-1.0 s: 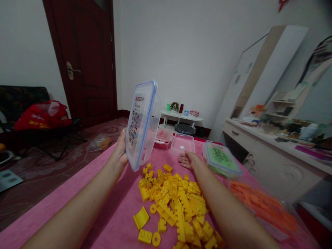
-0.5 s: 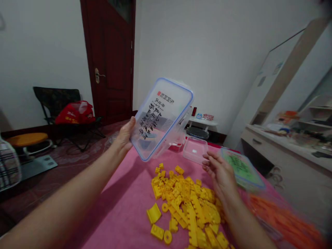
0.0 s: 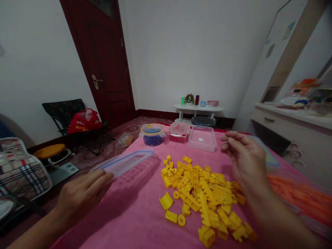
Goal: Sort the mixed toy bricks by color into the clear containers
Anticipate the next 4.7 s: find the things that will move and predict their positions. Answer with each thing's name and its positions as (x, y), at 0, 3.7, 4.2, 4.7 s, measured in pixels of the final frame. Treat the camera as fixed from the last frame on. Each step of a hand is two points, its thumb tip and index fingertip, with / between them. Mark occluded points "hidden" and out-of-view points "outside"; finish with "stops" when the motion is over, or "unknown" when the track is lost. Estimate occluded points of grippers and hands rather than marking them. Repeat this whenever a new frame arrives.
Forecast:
large clear container with blue-rimmed lid: (126, 165) (128, 172) stops
clear rectangular container with label: (298, 201) (304, 223) (313, 227) (303, 228)
clear rectangular lid: (301, 195) (306, 216) (314, 220) (304, 222)
left hand: (108, 185)/(113, 180) (282, 223)/(267, 219) (277, 220)/(263, 216) (272, 217)/(262, 216)

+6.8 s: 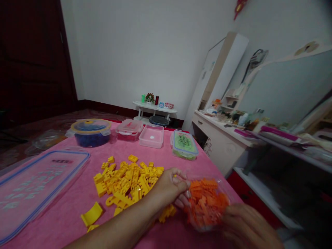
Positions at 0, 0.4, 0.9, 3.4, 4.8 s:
clear rectangular container with label: (206, 203) (208, 204) (208, 205) (185, 194) hidden
left hand: (192, 184)/(186, 179) (187, 190)/(186, 179) (189, 185)/(186, 183) outside (108, 143)/(121, 140)
right hand: (229, 229)/(224, 214) (235, 204)/(231, 197) (238, 200)/(242, 206) unknown

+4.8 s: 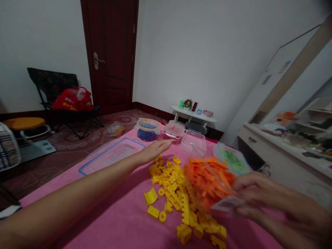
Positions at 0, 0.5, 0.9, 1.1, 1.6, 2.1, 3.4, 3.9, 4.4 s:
clear rectangular container with label: hidden (177, 147) (180, 152) (186, 150) (191, 146) (202, 141) (264, 212) stops
small blue-rimmed lid: (232, 158) (232, 158) (232, 158) (232, 158) (232, 158) (232, 158) (232, 156) (248, 145) (210, 128)
left hand: (172, 143)/(177, 142) (169, 132)/(179, 141) unknown

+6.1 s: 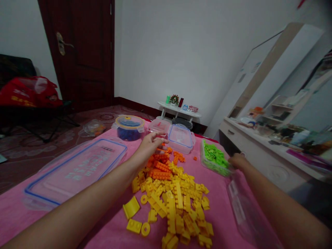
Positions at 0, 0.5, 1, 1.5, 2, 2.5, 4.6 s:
medium clear rectangular container: (215, 158) (220, 153) (195, 142) (166, 141) (162, 146) (164, 134) (213, 155)
left hand: (165, 139)/(166, 134) (164, 139)/(165, 135) (151, 126)/(154, 126) (139, 130)/(146, 131) (133, 131)/(146, 131) (136, 131)/(147, 134) (158, 137)/(161, 138)
right hand: (230, 161)/(228, 160) (234, 159)/(236, 165) (214, 139)/(214, 145) (184, 126)/(183, 124) (191, 146)/(183, 133) (192, 155)/(185, 136) (224, 148)/(220, 147)

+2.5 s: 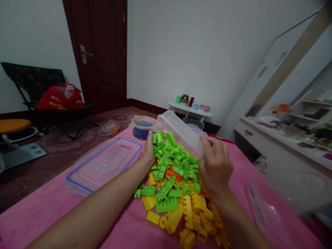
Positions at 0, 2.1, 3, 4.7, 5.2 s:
medium clear rectangular container: (181, 134) (229, 156) (234, 156) stops
round yellow-rimmed lid: (144, 122) (144, 122) (144, 122) (147, 110) (129, 127)
left hand: (152, 131)/(161, 134) (173, 137)/(175, 138) (173, 138)/(176, 139) (143, 106)/(138, 109) (118, 137)/(120, 133)
right hand: (208, 155)/(201, 136) (242, 150)/(238, 149) (201, 148)/(200, 149) (200, 153)/(196, 154) (196, 156)/(189, 158)

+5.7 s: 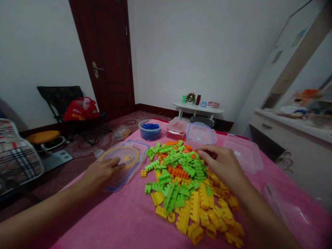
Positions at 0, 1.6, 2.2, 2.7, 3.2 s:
medium clear rectangular container: (244, 152) (244, 152) (244, 152) (244, 152) (237, 148)
round yellow-rimmed lid: (118, 161) (129, 159) stops
round clear container: (150, 130) (208, 136) (225, 159) (217, 159) (217, 158)
left hand: (115, 169)/(124, 168) (199, 142)/(199, 135) (205, 148)/(200, 134) (195, 151)/(212, 137) (195, 152)/(211, 138)

